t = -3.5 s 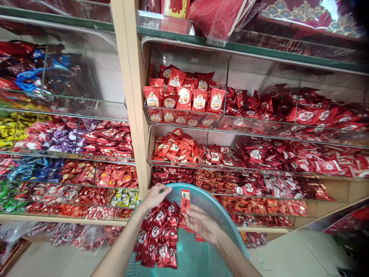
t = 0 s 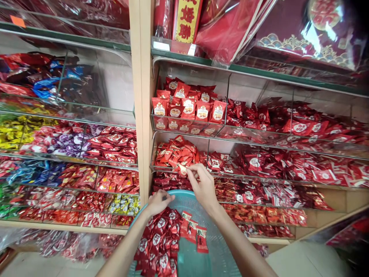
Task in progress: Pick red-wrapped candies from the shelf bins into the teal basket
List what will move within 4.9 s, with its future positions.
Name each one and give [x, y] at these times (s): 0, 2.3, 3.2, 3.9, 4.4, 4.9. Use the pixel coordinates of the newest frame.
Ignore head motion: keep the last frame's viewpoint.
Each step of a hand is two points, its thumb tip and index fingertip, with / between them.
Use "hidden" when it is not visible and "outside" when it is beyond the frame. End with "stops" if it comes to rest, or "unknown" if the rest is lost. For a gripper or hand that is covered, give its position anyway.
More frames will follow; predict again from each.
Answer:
red-wrapped candy: [181, 168] [193, 224] stops
red-wrapped candy: hidden hidden hidden [188, 155] [198, 205] [203, 226]
right hand: [190, 171]/[187, 172] [206, 243]/[205, 238] [194, 169]/[192, 171] [192, 154]/[191, 155] [200, 195]/[200, 199] [208, 218]/[205, 221]

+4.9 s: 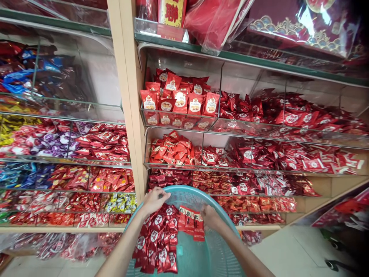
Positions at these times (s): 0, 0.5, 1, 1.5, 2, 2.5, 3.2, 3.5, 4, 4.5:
teal plastic basket: [184, 242] [185, 243] [185, 241] [184, 236] [183, 233] [183, 240] [184, 244] stops
red-wrapped candy: hidden hidden hidden hidden [184, 141] [181, 182] [186, 200] [188, 199] [181, 227] [185, 247]

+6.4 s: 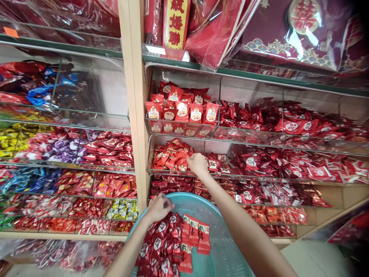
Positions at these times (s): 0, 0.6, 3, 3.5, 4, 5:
teal plastic basket: [189, 249] [188, 253] [190, 257] [190, 257] [190, 254] [190, 248]
red-wrapped candy: [188, 157] [193, 197] [194, 256] stops
right hand: [190, 159]/[189, 162] [199, 191]/[200, 195] [195, 257]/[190, 256] outside/[193, 271] [197, 265]/[195, 261] [190, 155]/[190, 157]

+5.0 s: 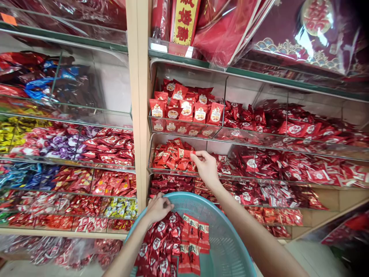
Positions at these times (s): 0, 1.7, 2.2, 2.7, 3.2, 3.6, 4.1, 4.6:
teal plastic basket: [189, 249] [187, 257] [187, 259] [188, 253] [187, 251] [187, 251] [189, 255] [188, 254]
red-wrapped candy: [186, 154] [203, 245] [205, 255] [208, 267] stops
red-wrapped candy: hidden hidden hidden hidden hidden [190, 152] [181, 205] [180, 212]
right hand: [192, 155]/[192, 157] [201, 242]/[200, 242] unknown

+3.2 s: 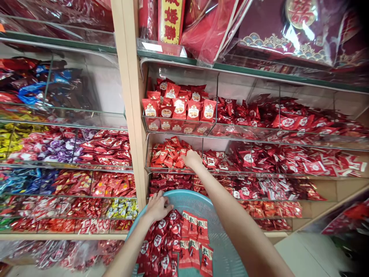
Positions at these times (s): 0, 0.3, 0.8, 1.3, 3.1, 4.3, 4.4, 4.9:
red-wrapped candy: hidden [186, 151] [180, 202] [179, 209] [189, 211] [185, 218] stops
left hand: [174, 205]/[168, 206] [173, 206]/[169, 207] [174, 205]/[170, 205] [172, 204]/[172, 206] [173, 196]/[172, 202] stops
right hand: [183, 156]/[186, 157] [185, 156]/[185, 159] [189, 208]/[185, 209] [184, 211]/[187, 216] [192, 207]/[190, 212] [189, 202]/[188, 201] [189, 189]/[187, 187] [178, 160]/[185, 154]

